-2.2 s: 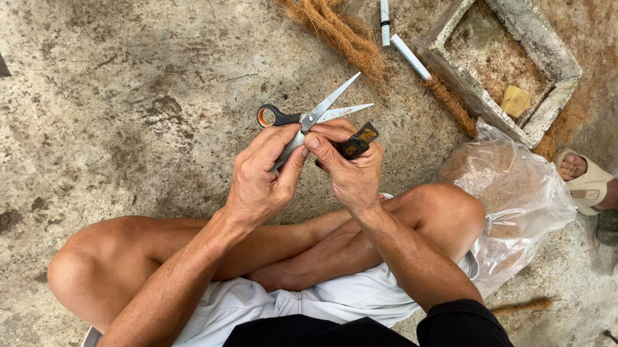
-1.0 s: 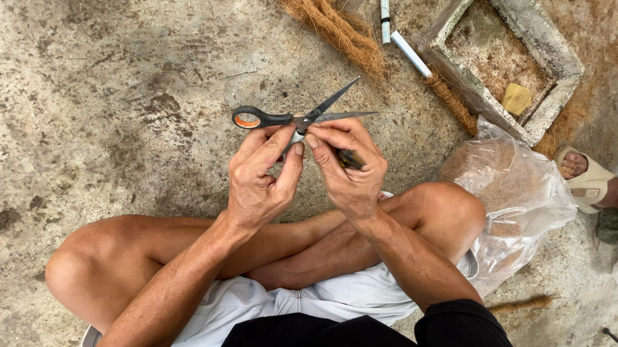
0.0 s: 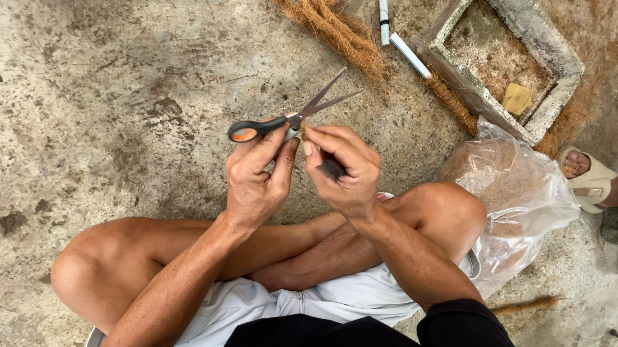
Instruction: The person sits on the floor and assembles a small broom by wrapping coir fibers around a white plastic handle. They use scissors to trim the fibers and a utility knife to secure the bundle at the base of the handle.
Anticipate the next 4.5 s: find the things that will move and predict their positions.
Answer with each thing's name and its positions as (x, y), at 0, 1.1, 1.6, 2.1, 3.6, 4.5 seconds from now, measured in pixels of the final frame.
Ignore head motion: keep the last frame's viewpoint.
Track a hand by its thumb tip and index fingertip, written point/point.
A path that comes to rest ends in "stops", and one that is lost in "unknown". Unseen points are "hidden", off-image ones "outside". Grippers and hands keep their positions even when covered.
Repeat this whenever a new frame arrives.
scissors with black-orange loop and grey tube handle: (294, 121) (275, 103) (289, 114) (295, 128) (292, 120) (294, 123)
black and yellow utility knife: (331, 167) (296, 122) stops
left hand: (292, 142)/(287, 121) (275, 130)/(284, 111) (289, 142)/(295, 120) (287, 147)/(302, 138) (291, 146)/(290, 124) (289, 149)/(291, 125)
right hand: (304, 149)/(310, 131) (302, 140)/(299, 104) (298, 132)/(298, 120) (314, 149)/(297, 136) (297, 137)/(297, 127) (301, 137)/(301, 128)

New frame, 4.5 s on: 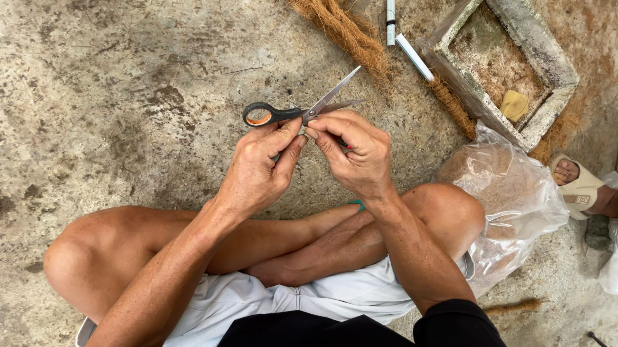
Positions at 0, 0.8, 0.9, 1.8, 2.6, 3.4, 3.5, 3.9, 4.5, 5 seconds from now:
left hand: (301, 142)/(303, 118) (293, 129)/(294, 112) (295, 132)/(295, 116) (288, 141)/(296, 124) (301, 143)/(307, 123) (301, 141)/(300, 117) (300, 140)/(300, 118) (298, 141)/(302, 118) (285, 154)/(304, 110) (304, 139)/(309, 117)
right hand: (313, 131)/(314, 121) (309, 138)/(302, 123) (308, 136)/(307, 123) (309, 138)/(312, 127) (312, 141)/(311, 130) (302, 138)/(303, 130) (304, 135)/(302, 131) (310, 130)/(307, 125) (305, 135)/(310, 118) (317, 134)/(318, 124)

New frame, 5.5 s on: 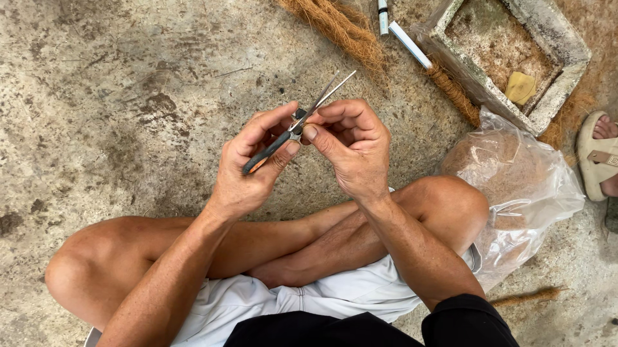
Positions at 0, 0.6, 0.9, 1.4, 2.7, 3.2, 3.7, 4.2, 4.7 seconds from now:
left hand: (299, 148)/(296, 109) (295, 144)/(297, 118) (300, 146)/(302, 119) (303, 150)/(307, 122) (301, 149)/(302, 128) (304, 153)/(306, 128) (297, 147)/(298, 124) (290, 142)/(295, 122) (301, 147)/(305, 125)
right hand: (312, 131)/(323, 114) (305, 138)/(306, 119) (310, 130)/(313, 122) (314, 135)/(317, 131) (313, 142)/(310, 129) (314, 138)/(317, 130) (317, 131)/(308, 122) (311, 137)/(301, 121) (314, 137)/(318, 130)

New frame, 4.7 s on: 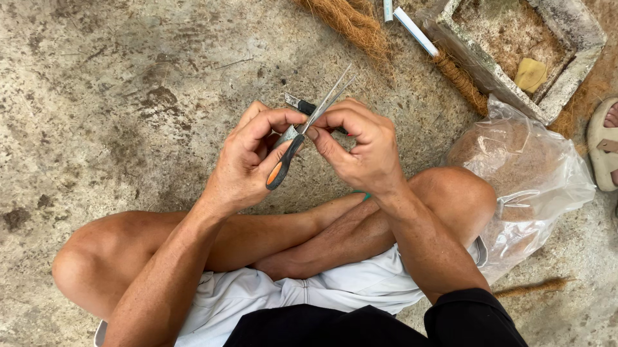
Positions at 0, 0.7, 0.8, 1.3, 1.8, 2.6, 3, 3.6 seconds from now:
scissors with black-orange loop and grey tube handle: (301, 133) (297, 129) (295, 127) (294, 127) (292, 124) (294, 124) (292, 122) (295, 126)
right hand: (312, 133)/(316, 126) (307, 136)/(309, 129) (305, 136)/(309, 126) (302, 136)/(304, 123) (307, 136)/(307, 125) (303, 136)/(306, 120) (303, 142)/(301, 129) (311, 143)/(302, 131)

